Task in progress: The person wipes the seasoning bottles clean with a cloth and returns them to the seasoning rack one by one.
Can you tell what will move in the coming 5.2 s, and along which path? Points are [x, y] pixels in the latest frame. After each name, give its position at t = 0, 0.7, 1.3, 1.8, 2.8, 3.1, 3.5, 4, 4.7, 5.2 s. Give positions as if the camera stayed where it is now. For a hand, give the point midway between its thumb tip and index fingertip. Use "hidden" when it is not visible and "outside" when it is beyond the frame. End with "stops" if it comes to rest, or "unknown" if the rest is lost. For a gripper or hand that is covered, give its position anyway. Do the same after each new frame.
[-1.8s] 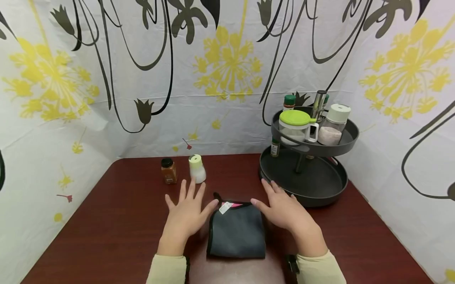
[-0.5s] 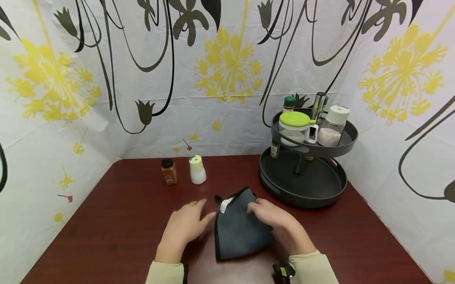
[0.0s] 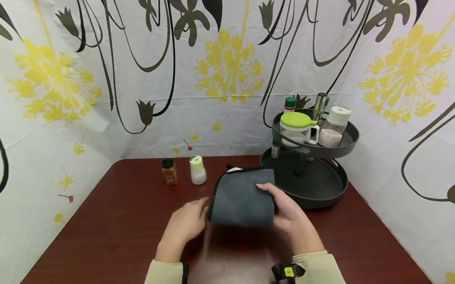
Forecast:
dark gray cleaning cloth: [243, 197] [253, 189] [253, 188] [253, 188] [246, 191] [249, 190] [234, 187] [230, 186] [237, 190] [236, 180]
orange spice jar with black lid: [169, 172] [169, 172] [170, 170] [170, 169] [206, 172] [212, 190] [212, 189] [218, 195] [225, 199] [225, 201]
left hand: [213, 203] [182, 181] [171, 168] [173, 169] [214, 164] [222, 185] [218, 188] [224, 194] [233, 198] [235, 196]
right hand: [259, 184] [267, 178] [268, 178] [268, 179] [261, 174] [262, 174] [235, 185] [232, 182] [238, 180] [234, 178]

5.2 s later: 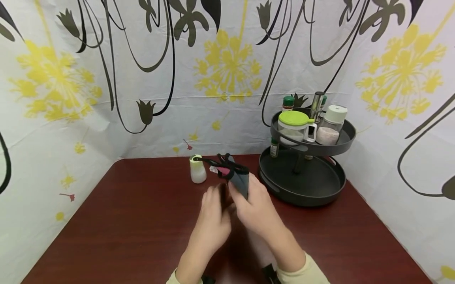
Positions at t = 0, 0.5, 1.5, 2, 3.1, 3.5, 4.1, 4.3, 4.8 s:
dark gray cleaning cloth: [235, 177] [227, 179] [230, 175] [234, 188] [230, 179] [223, 183] [234, 187] [220, 181] [242, 189]
orange spice jar with black lid: [225, 197] [220, 202] [218, 195] [210, 191] [217, 197] [210, 198] [214, 194] [214, 203] [224, 195]
left hand: [234, 194] [230, 192] [227, 189] [218, 185] [225, 191] [221, 188] [224, 189] [227, 192] [230, 188]
right hand: [234, 176] [229, 178] [224, 174] [229, 184] [225, 179] [222, 180] [228, 179] [224, 178] [241, 172]

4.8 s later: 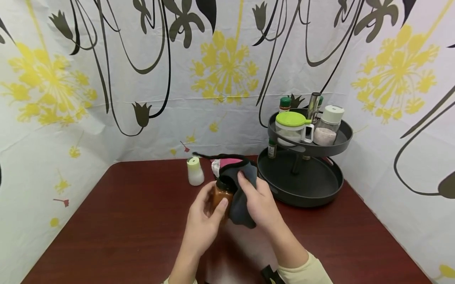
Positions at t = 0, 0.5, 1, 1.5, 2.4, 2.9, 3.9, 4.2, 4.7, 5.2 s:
dark gray cleaning cloth: [240, 191] [242, 195] [237, 207] [231, 210] [229, 213] [234, 203] [234, 207] [244, 194] [238, 203] [238, 201]
orange spice jar with black lid: [222, 197] [224, 194] [223, 190] [215, 188] [216, 189] [219, 189] [223, 183] [228, 187] [226, 187] [222, 187]
left hand: [228, 190] [229, 190] [228, 188] [220, 185] [219, 184] [222, 184] [227, 179] [234, 184] [230, 183] [226, 181]
right hand: [239, 173] [241, 179] [238, 189] [230, 196] [232, 193] [235, 187] [238, 186] [249, 174] [242, 181] [241, 181]

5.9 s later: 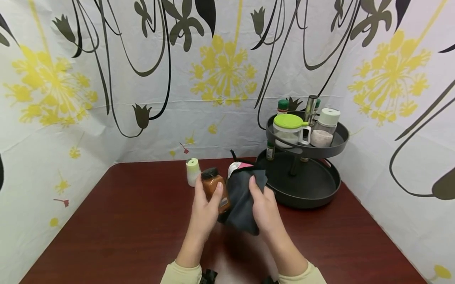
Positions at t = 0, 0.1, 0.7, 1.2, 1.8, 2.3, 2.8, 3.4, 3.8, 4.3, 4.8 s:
dark gray cleaning cloth: [243, 199] [245, 196] [238, 195] [237, 189] [240, 192] [238, 207] [242, 197] [244, 192] [234, 210] [242, 194] [244, 194]
orange spice jar with black lid: [215, 190] [218, 190] [219, 186] [221, 188] [225, 190] [225, 188] [225, 189] [230, 192] [223, 189] [225, 188] [230, 190]
left hand: [217, 176] [216, 174] [228, 181] [229, 185] [232, 185] [231, 181] [232, 185] [236, 188] [229, 183] [231, 184] [236, 185]
right hand: [250, 177] [251, 175] [237, 184] [237, 173] [241, 174] [240, 187] [241, 181] [248, 176] [238, 191] [242, 184] [246, 174]

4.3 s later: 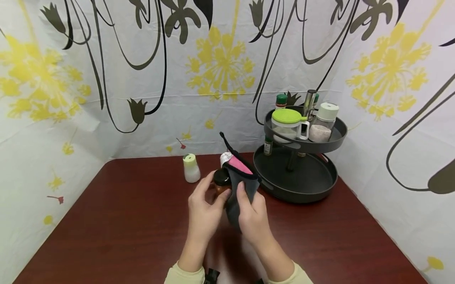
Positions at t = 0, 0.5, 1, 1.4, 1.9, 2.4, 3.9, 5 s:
dark gray cleaning cloth: [240, 191] [242, 190] [234, 209] [249, 192] [243, 190] [245, 191] [243, 205] [245, 195]
orange spice jar with black lid: [223, 185] [228, 186] [212, 184] [220, 188] [224, 182] [229, 187] [229, 190] [227, 185]
left hand: [229, 180] [234, 181] [213, 170] [215, 169] [230, 175] [234, 180] [233, 181] [230, 178]
right hand: [240, 181] [245, 170] [242, 188] [256, 173] [243, 177] [247, 173] [246, 183] [245, 184]

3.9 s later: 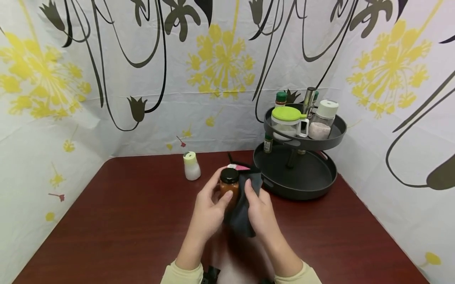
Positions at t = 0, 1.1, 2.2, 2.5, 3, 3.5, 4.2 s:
dark gray cleaning cloth: [243, 202] [245, 193] [240, 206] [245, 195] [248, 198] [241, 196] [242, 193]
orange spice jar with black lid: [229, 187] [227, 182] [225, 188] [224, 187] [218, 187] [223, 182] [224, 181]
left hand: [233, 179] [231, 175] [228, 174] [228, 174] [221, 171] [225, 173] [226, 173]

